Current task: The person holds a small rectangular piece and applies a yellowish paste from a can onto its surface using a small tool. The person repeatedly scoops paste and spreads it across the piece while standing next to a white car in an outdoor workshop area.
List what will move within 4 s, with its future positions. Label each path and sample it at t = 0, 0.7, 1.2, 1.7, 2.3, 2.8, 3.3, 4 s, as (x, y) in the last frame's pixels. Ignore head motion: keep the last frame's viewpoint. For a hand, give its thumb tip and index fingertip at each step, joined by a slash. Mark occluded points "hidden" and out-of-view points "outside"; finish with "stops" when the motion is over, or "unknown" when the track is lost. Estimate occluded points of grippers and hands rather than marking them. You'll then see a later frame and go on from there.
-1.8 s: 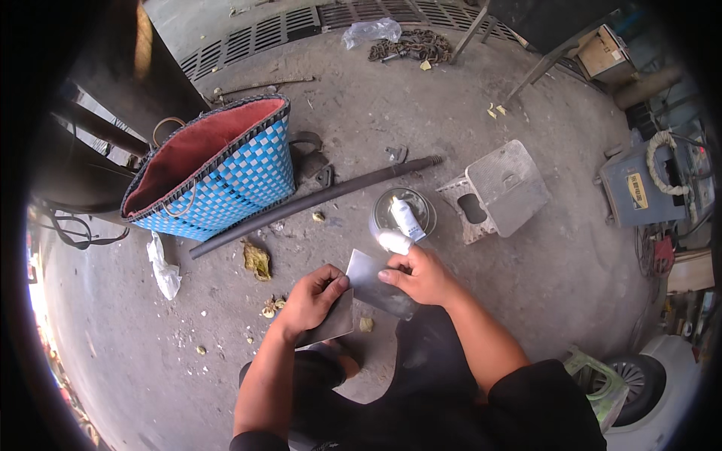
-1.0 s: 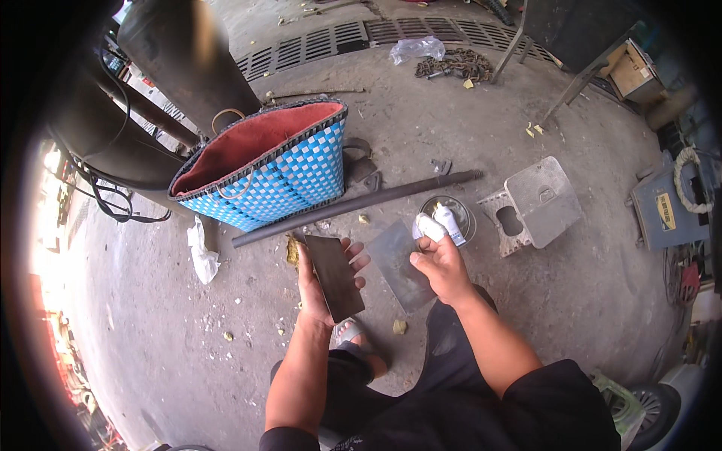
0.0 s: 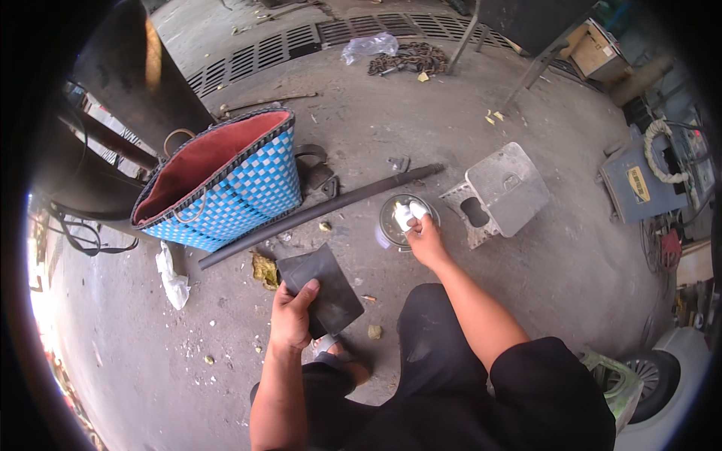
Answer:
rectangular metal putty scraper: (314, 291) (318, 294) (324, 294) (323, 297) (321, 288) (327, 286) (337, 283) (361, 280)
rectangular metal putty scraper: (326, 289) (326, 293) (332, 293) (331, 295) (329, 287) (336, 285) (407, 254) (390, 223)
small white hardener tube: (404, 218) (459, 205) (507, 209) stops
round metal can lid: (403, 219) (403, 219) (403, 219) (405, 219) (458, 243) (449, 258) stops
left hand: (316, 283)/(317, 270) (316, 285)/(317, 273) (326, 284)/(326, 273) (324, 288)/(325, 276) (323, 279)/(323, 267) (326, 275)/(325, 265) (329, 267)/(326, 257) (360, 263)/(350, 259)
right hand: (405, 229)/(412, 219) (462, 225)/(468, 210) (469, 230)/(470, 221) (432, 222)/(436, 214) (474, 254)/(482, 240) (439, 271)/(440, 263) (433, 252)/(437, 228) (415, 235)/(409, 209)

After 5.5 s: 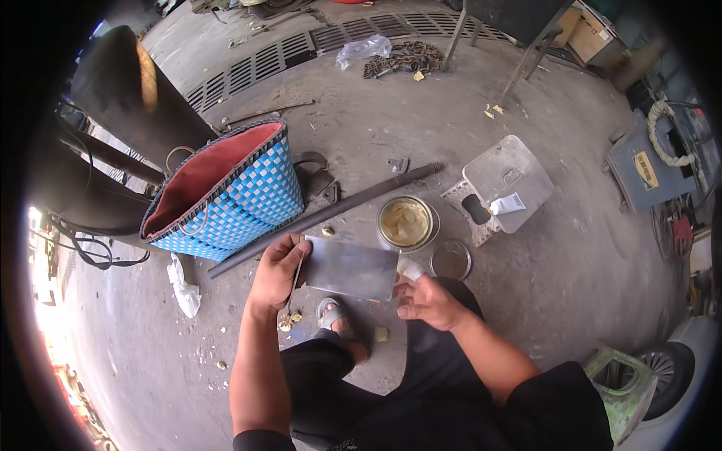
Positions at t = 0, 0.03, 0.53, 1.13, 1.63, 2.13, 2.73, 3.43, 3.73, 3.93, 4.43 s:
rectangular metal putty scraper: (296, 282) (300, 278) (316, 289) (354, 260) (390, 259) (393, 272) (395, 288) (392, 292) (390, 292) (390, 292) (383, 291)
rectangular metal putty scraper: (351, 269) (353, 271) (372, 272) (471, 237) (497, 274) (453, 249) hidden hidden (396, 250) (397, 250) (400, 238)
left hand: (308, 241)/(310, 253) (310, 243)/(312, 255) (334, 250)/(334, 263) (362, 236)/(357, 237) (374, 237)/(370, 233) (356, 261)/(355, 262) (388, 265)/(367, 254) stops
right hand: (405, 295)/(395, 260) (403, 308)/(390, 268) (402, 269)/(384, 252) (492, 244)/(487, 229) (513, 283)/(513, 271) (465, 254)/(463, 235) (403, 238)/(409, 231) (398, 237)/(396, 229) (391, 239)/(390, 234) (391, 242)/(389, 235) (404, 237)/(401, 229)

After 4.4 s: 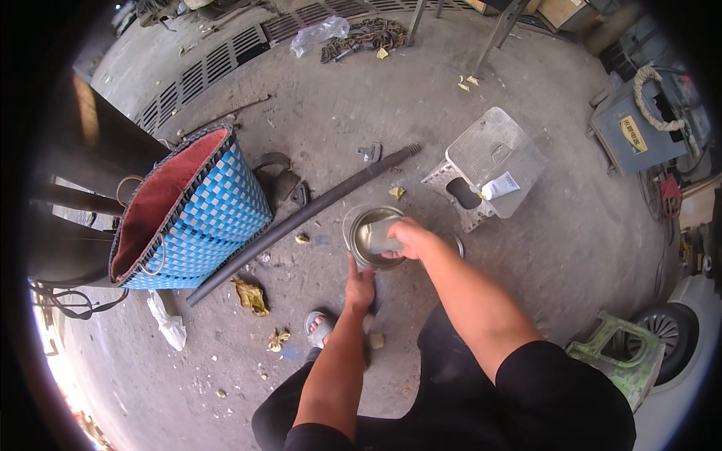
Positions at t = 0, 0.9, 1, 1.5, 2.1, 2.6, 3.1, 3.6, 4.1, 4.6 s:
rectangular metal putty scraper: (372, 295) (334, 309) (323, 304) (282, 296) (323, 283) (349, 318) (337, 309) (354, 290) (318, 230) (335, 252)
rectangular metal putty scraper: (382, 237) (416, 234) (418, 230) (425, 231) (442, 246) (479, 328) (423, 303) (445, 234) (520, 177) (423, 234)
left hand: (368, 269)/(348, 253) (333, 270)/(320, 283) (327, 270)/(312, 281) (273, 269)/(267, 274) (310, 259)/(319, 250) (333, 314)/(341, 258) (322, 314)/(321, 254) (329, 294)/(328, 237) (296, 244)/(279, 211) (313, 263)/(290, 224)
right hand: (387, 236)/(382, 226) (440, 219)/(418, 216) (445, 224)/(423, 213) (474, 246)/(440, 215) (534, 297)/(476, 226) (550, 380)/(516, 325) (490, 339)/(453, 331) (488, 278)/(453, 256) (565, 220)/(523, 139) (440, 227)/(424, 163)

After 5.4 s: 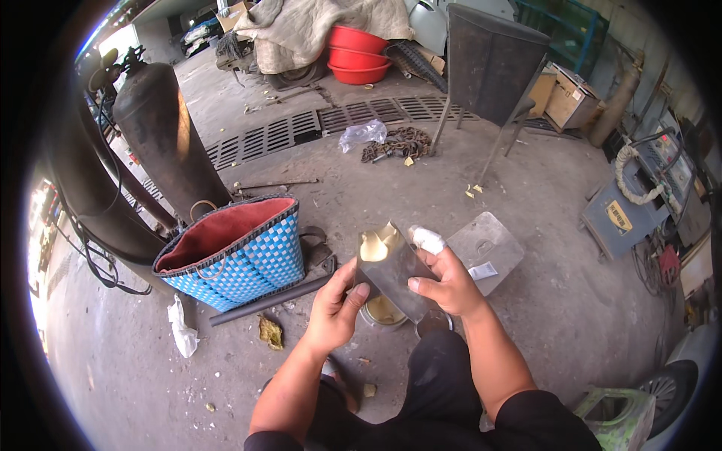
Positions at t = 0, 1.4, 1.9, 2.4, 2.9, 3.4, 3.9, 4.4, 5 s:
rectangular metal putty scraper: (372, 268) (348, 261) (357, 268) (330, 259) (296, 270) (280, 293) (287, 293) (320, 297) (371, 304)
rectangular metal putty scraper: (402, 274) (430, 251) (396, 271) (426, 284) hidden hidden hidden (405, 283) (411, 286)
left hand: (364, 287)/(363, 257) (339, 270)/(334, 250) (353, 278)/(341, 260) (325, 268)/(312, 251) (288, 278)/(277, 263) (270, 303)/(261, 283) (279, 302)/(270, 285) (312, 299)/(308, 284) (362, 306)/(366, 287)
right hand: (412, 286)/(413, 233) (448, 263)/(438, 230) (410, 292)/(403, 259) (439, 287)/(427, 269) (400, 303)/(397, 297) (386, 313)/(380, 311) (393, 310)/(388, 310) (425, 291)/(416, 278) (443, 309)/(427, 280)

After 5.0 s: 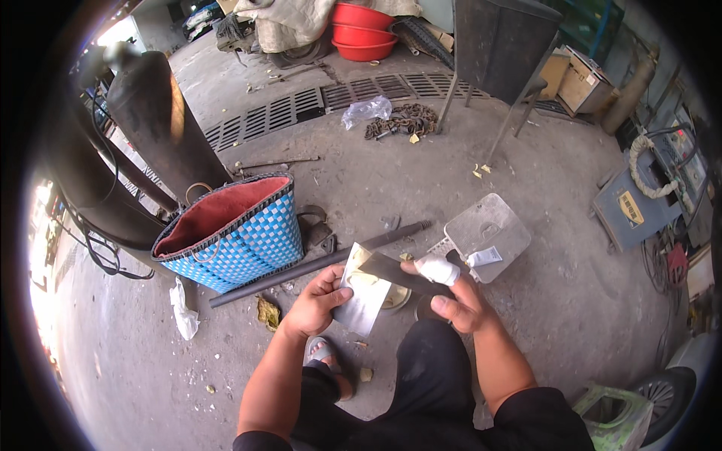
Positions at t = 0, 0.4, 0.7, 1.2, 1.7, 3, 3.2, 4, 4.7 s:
rectangular metal putty scraper: (361, 291) (356, 306) (353, 300) (322, 251) (304, 237) (332, 294) (335, 294) (347, 261) (326, 253)
rectangular metal putty scraper: (400, 275) (396, 286) (403, 276) (444, 232) (409, 259) (358, 279) (364, 274) (386, 254) (407, 261)
left hand: (350, 292)/(356, 272) (344, 304)/(353, 283) (341, 301)/(350, 279) (317, 260)/(308, 231) (299, 258)/(292, 227) (319, 289)/(327, 261) (324, 289)/(332, 263) (337, 270)/(331, 251) (315, 262)/(313, 242)
right hand: (434, 301)/(418, 269) (424, 310)/(402, 274) (425, 298)/(405, 265) (441, 246)/(437, 220) (424, 269)/(417, 233) (403, 307)/(362, 287) (406, 302)/(369, 280) (399, 287)/(394, 234) (430, 272)/(430, 231)

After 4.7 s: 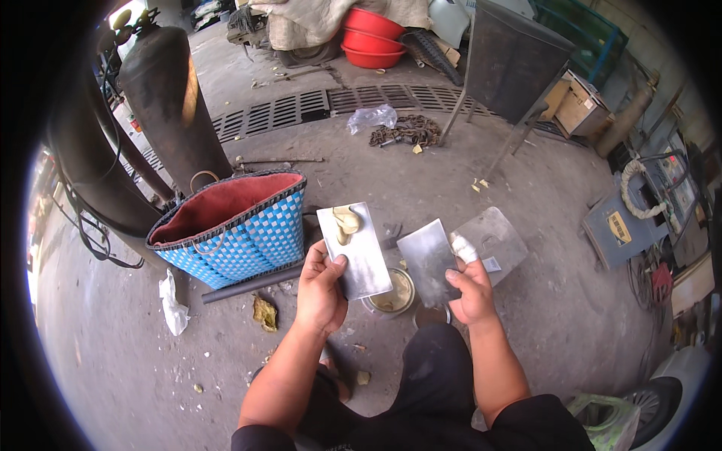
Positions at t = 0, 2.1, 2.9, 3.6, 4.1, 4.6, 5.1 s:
rectangular metal putty scraper: (354, 250) (349, 284) (321, 297) (318, 289) (321, 284) (326, 281) (337, 280)
rectangular metal putty scraper: (430, 263) (350, 237) (316, 253) (305, 243) (308, 238) (314, 234) (320, 233)
small white hardener tube: (491, 265) (491, 265) (491, 265) (491, 265) (491, 265) (478, 267) (473, 268)
round metal can lid: (432, 317) (432, 317) (431, 317) (391, 283) stops
left hand: (343, 259)/(341, 239) (336, 289)/(339, 264) (310, 304)/(308, 282) (308, 296)/(306, 272) (309, 291)/(308, 268) (314, 288)/(314, 266) (327, 285)/(328, 263)
right hand: (452, 274)/(452, 236) (461, 327)/(462, 320) (446, 326)/(456, 321) (395, 318)/(394, 314) (395, 318)/(396, 317) (484, 273)/(483, 262) (470, 260)/(483, 246)

